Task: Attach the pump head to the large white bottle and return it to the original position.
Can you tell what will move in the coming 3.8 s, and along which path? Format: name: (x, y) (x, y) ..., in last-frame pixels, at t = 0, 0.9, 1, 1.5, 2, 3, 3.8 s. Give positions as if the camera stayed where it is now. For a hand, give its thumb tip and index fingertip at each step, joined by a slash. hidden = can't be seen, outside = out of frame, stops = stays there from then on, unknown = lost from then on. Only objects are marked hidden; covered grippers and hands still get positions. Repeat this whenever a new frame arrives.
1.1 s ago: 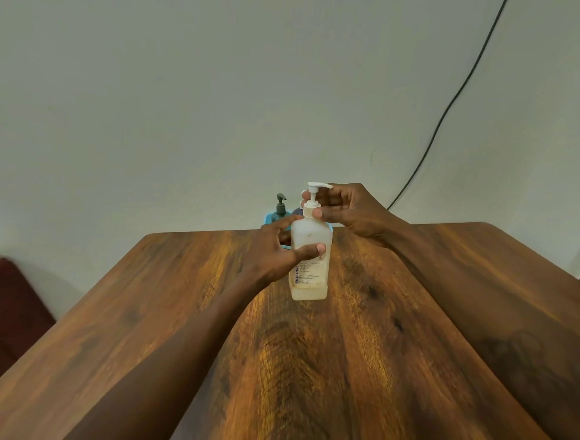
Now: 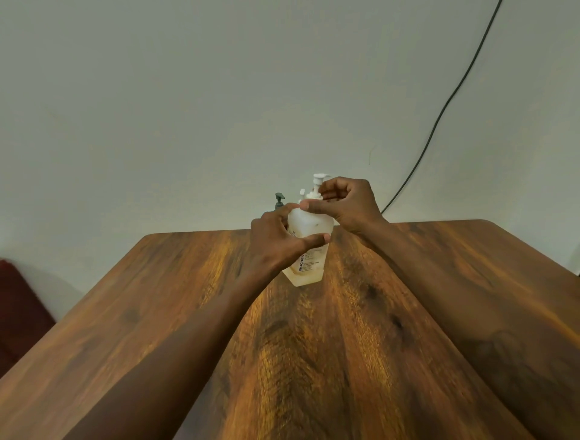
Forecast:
large white bottle: (308, 247) (313, 241) (313, 244) (318, 252) (328, 257) (361, 227) (388, 212)
white pump head: (317, 185) (316, 180) (318, 184) (321, 191) (334, 198) (370, 180) (392, 178)
left hand: (329, 229)/(303, 202) (332, 224)/(306, 201) (332, 225)/(306, 203) (335, 235)/(314, 212) (337, 237)/(325, 213) (360, 212)/(348, 198) (383, 203)/(381, 195)
right hand: (304, 200)/(315, 192) (317, 191)/(311, 182) (317, 195)/(314, 185) (318, 186)/(307, 174) (326, 193)/(320, 195) (357, 202)/(367, 191) (391, 196)/(388, 189)

